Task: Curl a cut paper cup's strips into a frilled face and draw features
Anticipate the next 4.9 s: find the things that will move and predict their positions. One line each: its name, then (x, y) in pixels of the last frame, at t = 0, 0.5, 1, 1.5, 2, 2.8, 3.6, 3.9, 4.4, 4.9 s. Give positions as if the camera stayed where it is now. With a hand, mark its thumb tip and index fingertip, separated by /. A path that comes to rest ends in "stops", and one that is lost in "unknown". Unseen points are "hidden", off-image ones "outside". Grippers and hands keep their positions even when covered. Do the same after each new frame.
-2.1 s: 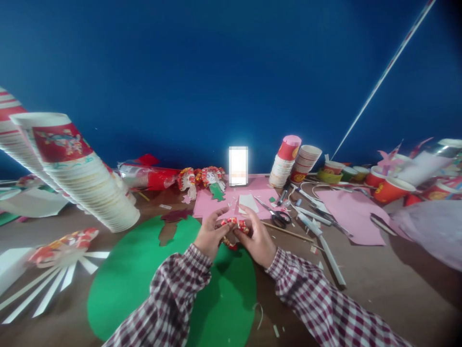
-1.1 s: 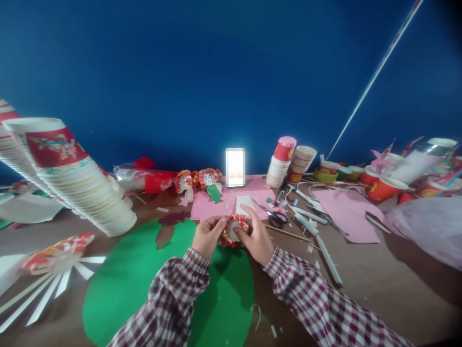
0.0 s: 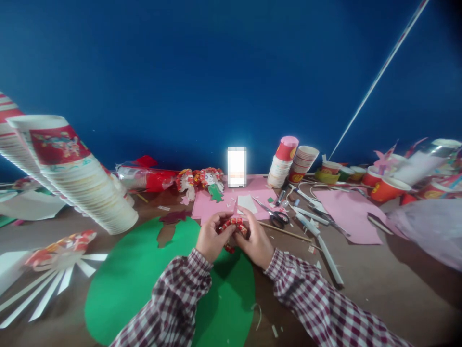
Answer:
right hand: (235, 233)/(241, 207) (237, 226)/(241, 209) (237, 226)/(234, 222) (238, 225)/(237, 215) (239, 225)/(236, 217) (237, 227)/(234, 222) (238, 226)/(235, 217) (239, 225)/(232, 218) (237, 226)/(231, 217) (237, 226)/(234, 222)

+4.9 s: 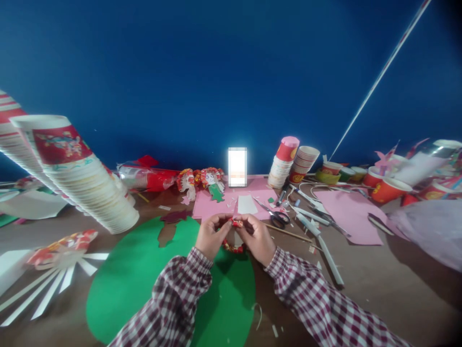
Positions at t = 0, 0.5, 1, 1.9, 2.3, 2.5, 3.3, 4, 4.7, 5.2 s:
right hand: (237, 226)/(235, 221) (243, 222)/(239, 219) (240, 223)/(238, 222) (243, 223)/(241, 225) (243, 223)/(240, 224) (242, 224)/(240, 220) (241, 224)/(242, 215) (240, 225)/(240, 221) stops

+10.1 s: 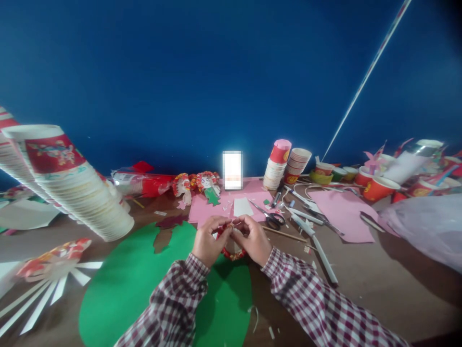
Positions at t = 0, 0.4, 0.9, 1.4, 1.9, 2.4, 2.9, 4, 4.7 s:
red and white frilled paper cup base: (233, 242) (233, 243) (233, 242) (234, 237) (236, 219) (235, 221) (232, 222) (203, 209) (212, 213)
left hand: (231, 228)/(233, 222) (232, 228)/(231, 219) (231, 227)/(230, 218) (232, 230)/(230, 217) (230, 223)/(224, 211) (232, 226)/(222, 210) (232, 227)/(223, 212) (206, 212)/(197, 206) (214, 218)/(204, 209)
right hand: (231, 231)/(233, 224) (230, 232)/(234, 221) (231, 231)/(234, 222) (235, 226)/(235, 222) (240, 219)/(245, 218) (237, 224)/(239, 218) (235, 228)/(239, 216) (233, 231)/(236, 218) (227, 245)/(228, 225)

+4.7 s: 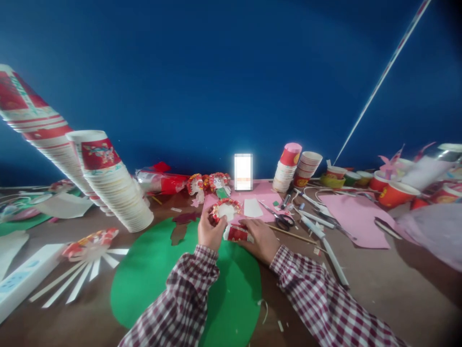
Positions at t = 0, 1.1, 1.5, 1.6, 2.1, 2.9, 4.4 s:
cut cup wall piece, red with white back: (239, 234) (238, 234) (239, 226) (241, 221) (243, 226) (239, 231) (232, 248)
right hand: (239, 241)/(239, 223) (236, 241)/(238, 224) (241, 231)/(241, 218) (245, 226)/(242, 216) (253, 218)/(244, 220) (249, 221)/(241, 222) (242, 247)/(239, 236)

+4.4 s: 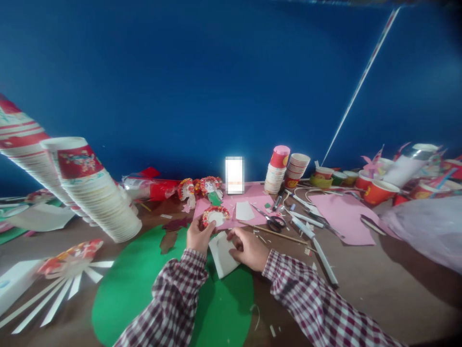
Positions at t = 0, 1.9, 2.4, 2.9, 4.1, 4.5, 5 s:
red and white frilled paper cup base: (216, 217) (222, 222) stops

